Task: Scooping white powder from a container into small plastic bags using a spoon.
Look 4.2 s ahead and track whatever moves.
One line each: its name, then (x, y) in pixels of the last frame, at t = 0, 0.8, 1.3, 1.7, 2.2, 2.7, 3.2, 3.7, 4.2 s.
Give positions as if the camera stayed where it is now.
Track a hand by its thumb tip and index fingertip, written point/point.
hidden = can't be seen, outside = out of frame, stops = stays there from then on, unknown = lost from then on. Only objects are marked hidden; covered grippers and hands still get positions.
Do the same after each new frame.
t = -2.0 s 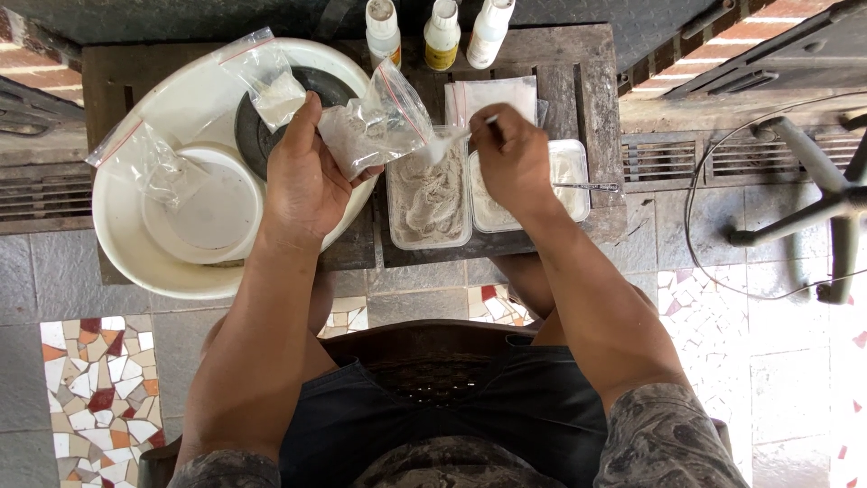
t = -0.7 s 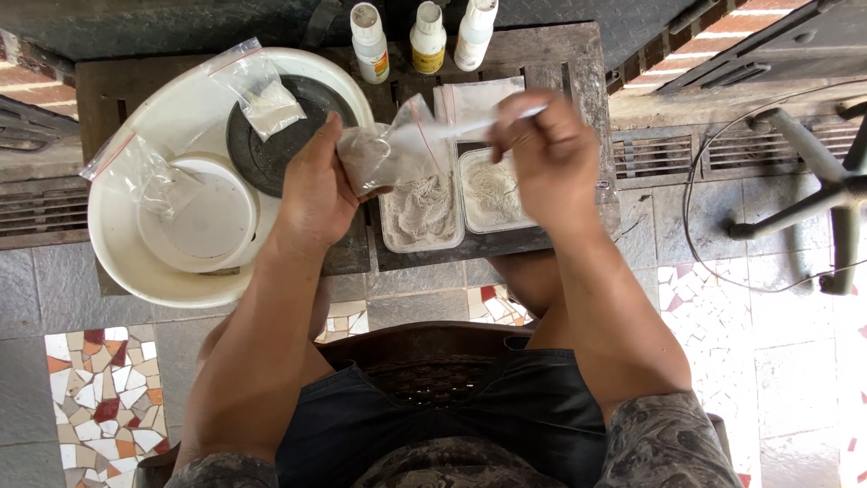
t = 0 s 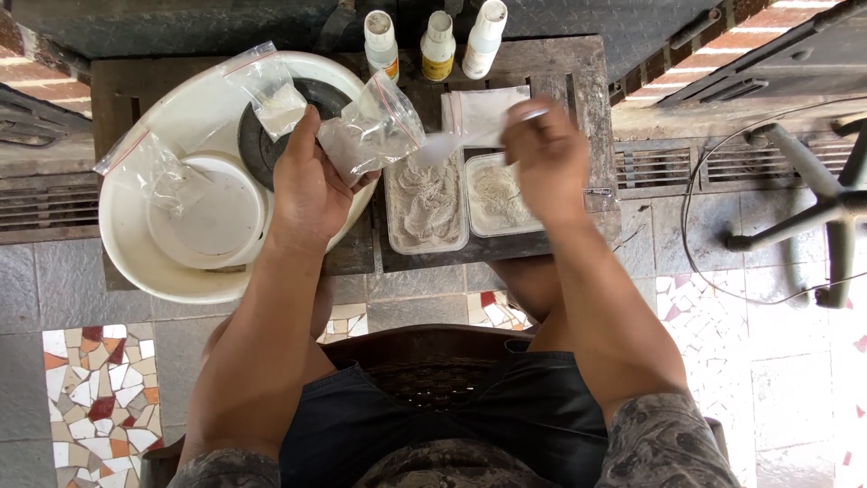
small clear zip bag with powder: (370, 129) (403, 125) (410, 122) (415, 132) (429, 150) (398, 152) (377, 155) (373, 163) (364, 149)
white plastic spoon: (477, 134) (428, 183) hidden hidden hidden hidden (454, 163) (456, 169) (457, 177)
left hand: (313, 111)/(347, 119) (353, 125)/(376, 122) (400, 156)/(397, 140) (392, 146)/(400, 143) (371, 140)/(413, 146) (321, 124)/(370, 137) (304, 109)/(359, 125) (297, 112)/(357, 128) (294, 110)/(336, 108)
right hand: (517, 126)/(505, 123) (433, 83)/(432, 103) (423, 62)/(426, 80) (440, 84)/(441, 93) (465, 119)/(465, 134) (509, 115)/(505, 113) (462, 144)/(464, 143) (456, 160)/(457, 160) (472, 151)/(470, 169)

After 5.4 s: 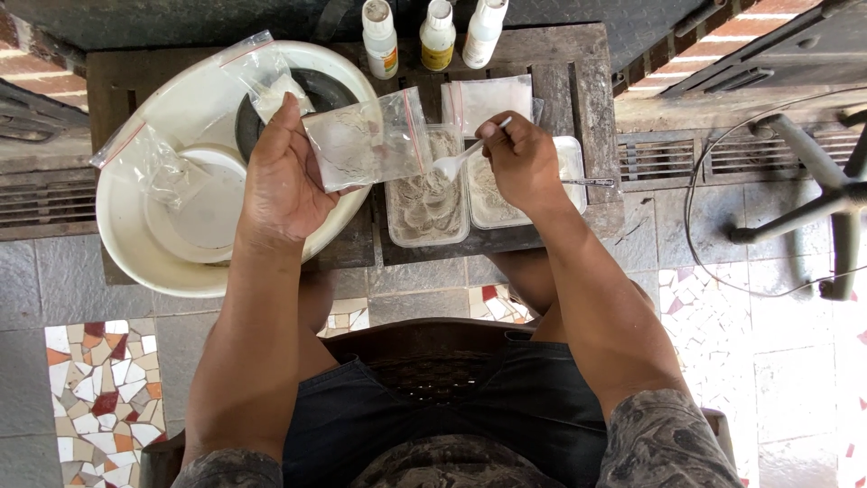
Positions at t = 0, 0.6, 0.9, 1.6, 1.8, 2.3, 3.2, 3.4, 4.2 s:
small clear zip bag with powder: (367, 140) (364, 138) (364, 138) (370, 142) (371, 144) (375, 145) (386, 150) (385, 149) (348, 121)
white plastic spoon: (470, 150) (463, 150) (468, 150) (522, 116) (517, 118) (508, 122) (472, 132) (467, 127) (479, 124)
left hand: (290, 101)/(320, 92) (289, 96)/(333, 94) (288, 96)/(337, 94) (302, 96)/(340, 98) (306, 99)/(344, 104) (307, 98)/(362, 107) (320, 104)/(364, 119) (321, 103)/(362, 114) (271, 92)/(305, 86)
right hand: (489, 126)/(481, 143) (479, 130)/(472, 145) (493, 121)/(482, 137) (595, 80)/(576, 98) (583, 83)/(557, 102) (567, 90)/(543, 108) (513, 109)/(503, 129) (513, 105)/(497, 121) (523, 122)/(502, 132)

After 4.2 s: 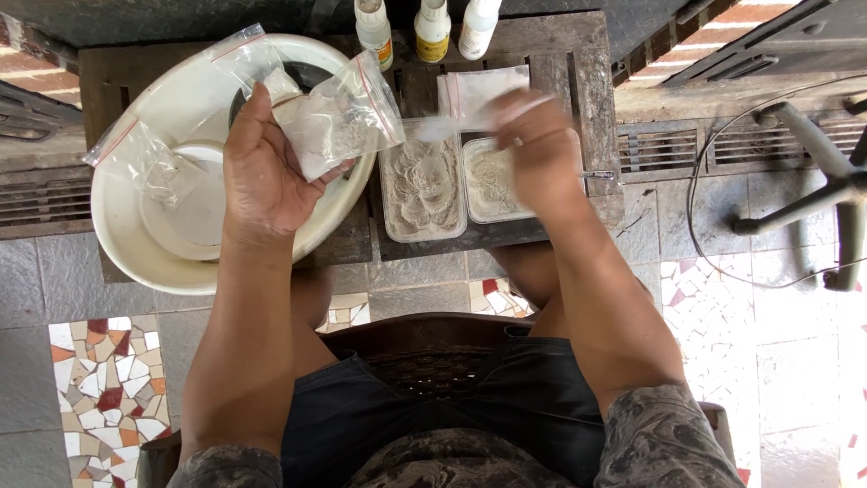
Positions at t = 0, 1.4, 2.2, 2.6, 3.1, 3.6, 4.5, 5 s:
small clear zip bag with powder: (341, 118) (360, 128) (362, 129) (363, 129) (361, 128) (368, 134) (384, 152) (402, 162)
white plastic spoon: (474, 119) (446, 147) (464, 132) (461, 134) (478, 126) (533, 107) (493, 124) (479, 128)
left hand: (262, 89)/(298, 83) (282, 96)/(324, 95) (284, 95)/(327, 96) (286, 95)/(328, 97) (275, 93)/(331, 109) (298, 93)/(341, 107) (316, 107)/(372, 126) (337, 115)/(388, 138)
right hand: (519, 116)/(497, 127) (465, 129)/(456, 137) (486, 127)/(472, 126) (481, 121)/(469, 127) (511, 107)/(493, 116) (603, 74)/(582, 87) (540, 97)/(523, 111) (526, 93)/(525, 123)

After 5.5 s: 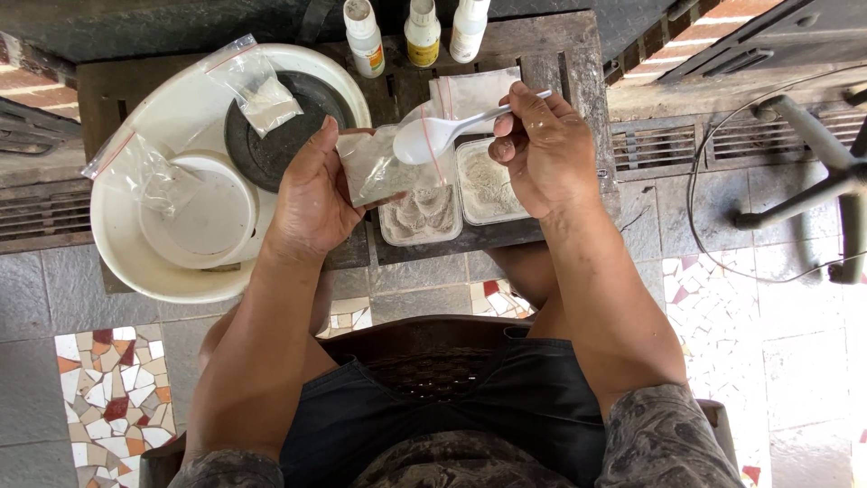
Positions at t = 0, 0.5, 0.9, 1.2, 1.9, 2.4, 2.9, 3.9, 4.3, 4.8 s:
small clear zip bag with powder: (394, 159) (354, 139) (336, 127) (340, 127) (346, 131) (350, 133) stops
white plastic spoon: (469, 122) (497, 107) (443, 145) (444, 140) (429, 142) (428, 156) (439, 173) (451, 144) (444, 150) (435, 166)
left hand: (329, 122)/(381, 131) (284, 110)/(335, 119) (257, 101)/(307, 101) (259, 102)/(311, 109) (269, 102)/(323, 109) stops
right hand: (515, 89)/(513, 98) (558, 65)/(540, 87) (465, 124)/(461, 132) (469, 121)/(463, 124) (448, 132)/(439, 133) (454, 143)/(442, 146) (479, 169)/(449, 164) (476, 131)/(465, 138) (472, 138)/(456, 145) (469, 155)/(448, 158)

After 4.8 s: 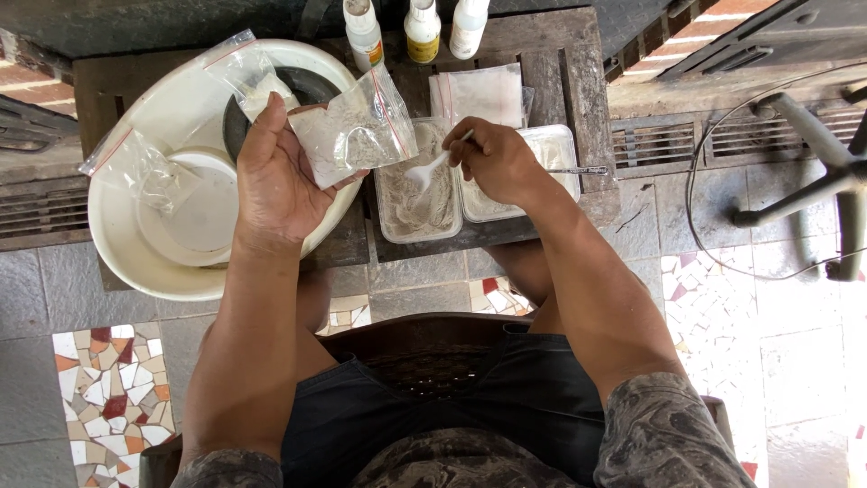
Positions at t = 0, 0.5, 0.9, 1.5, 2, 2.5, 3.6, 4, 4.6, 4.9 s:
small clear zip bag with powder: (355, 129) (354, 130) (358, 134) (368, 144) (390, 154) (390, 153) (360, 133) (387, 145) (392, 151) (416, 154)
white plastic spoon: (436, 163) (468, 135) (516, 103) (504, 108) (479, 122) (474, 122) (441, 156) hidden hidden hidden
left hand: (275, 100)/(328, 108) (276, 98)/(332, 111) (284, 100)/(337, 116) (297, 104)/(350, 125) (317, 114)/(370, 129) (321, 114)/(372, 129) (275, 101)/(330, 113) (318, 112)/(364, 123) (327, 116)/(375, 128) (385, 138)/(408, 136)
right hand: (470, 151)/(449, 154) (497, 113)/(489, 121) (579, 77)/(570, 82) (559, 78)/(550, 91) (527, 101)/(518, 105) (529, 103)/(513, 108) (460, 151)/(455, 147) (445, 138)/(449, 124) (430, 152)/(435, 153) (457, 137)/(459, 152)

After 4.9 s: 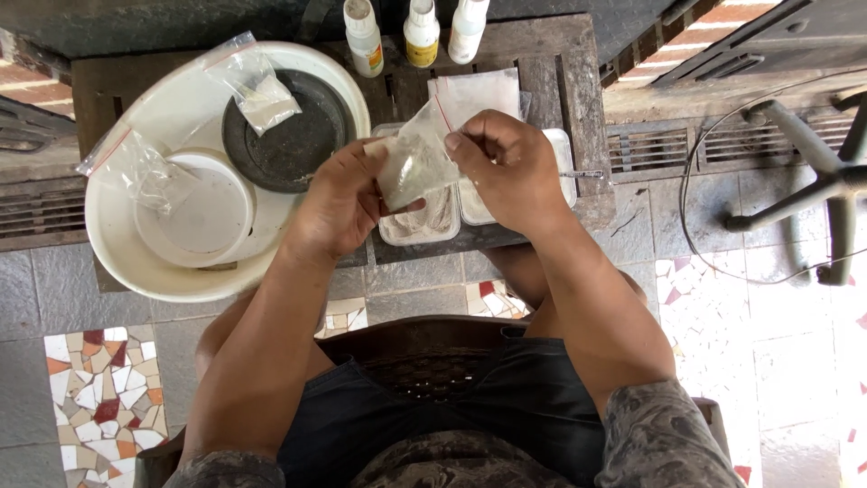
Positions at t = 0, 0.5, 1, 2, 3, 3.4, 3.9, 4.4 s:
left hand: (387, 141)/(409, 139) (387, 140)/(408, 142) (391, 156)/(417, 144) (429, 187)/(418, 154) (375, 151)/(404, 145) (360, 150)/(388, 149) (355, 146)/(383, 142) (344, 145)/(386, 136)
right hand: (458, 141)/(460, 156) (470, 122)/(469, 140) (463, 124)/(464, 143) (466, 123)/(469, 141) (464, 117)/(467, 137) (459, 123)/(460, 144) (454, 131)/(458, 141) (457, 130)/(458, 127)

